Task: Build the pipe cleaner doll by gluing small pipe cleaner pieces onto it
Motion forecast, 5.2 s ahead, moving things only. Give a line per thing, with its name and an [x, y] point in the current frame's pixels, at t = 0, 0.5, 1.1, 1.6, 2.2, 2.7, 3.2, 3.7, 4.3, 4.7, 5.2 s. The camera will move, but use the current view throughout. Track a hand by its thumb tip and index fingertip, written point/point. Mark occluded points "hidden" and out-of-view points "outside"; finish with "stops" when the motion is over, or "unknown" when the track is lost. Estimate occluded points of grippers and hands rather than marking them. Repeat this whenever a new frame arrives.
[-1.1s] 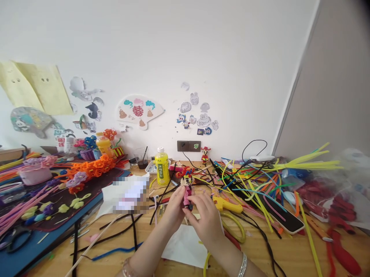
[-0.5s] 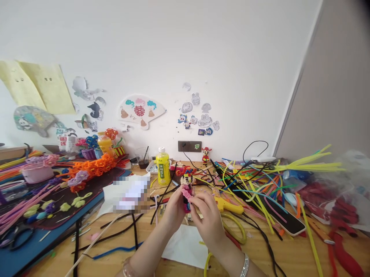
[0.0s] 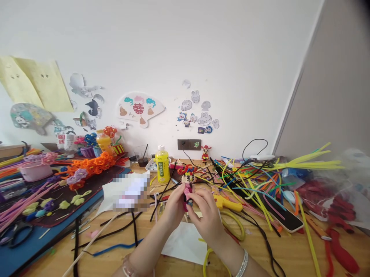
pipe cleaner doll: [188, 190] [187, 190] [190, 189] [190, 189] [186, 193] [187, 191] [186, 191] [186, 191] [182, 190] [174, 182] [175, 185]
small pink pipe cleaner piece: hidden hidden hidden hidden hidden hidden hidden hidden hidden [176, 206] [178, 215]
left hand: [188, 186]/[189, 188] [187, 186]/[191, 191] [188, 186]/[193, 191] [189, 187]/[192, 192] [185, 183]/[190, 191] [187, 185]/[190, 189] [184, 182]/[189, 181] [185, 185]/[190, 186] [180, 185]/[186, 185] [175, 179]/[176, 180] [179, 182]/[178, 188]
right hand: [191, 204]/[186, 195] [189, 205]/[188, 197] [189, 207]/[186, 203] [188, 207]/[185, 202] [199, 205]/[193, 200] [188, 205]/[186, 198] [198, 194]/[197, 194] [193, 195]/[194, 197] [203, 189]/[197, 190] [186, 209]/[182, 208] [176, 215]/[174, 216]

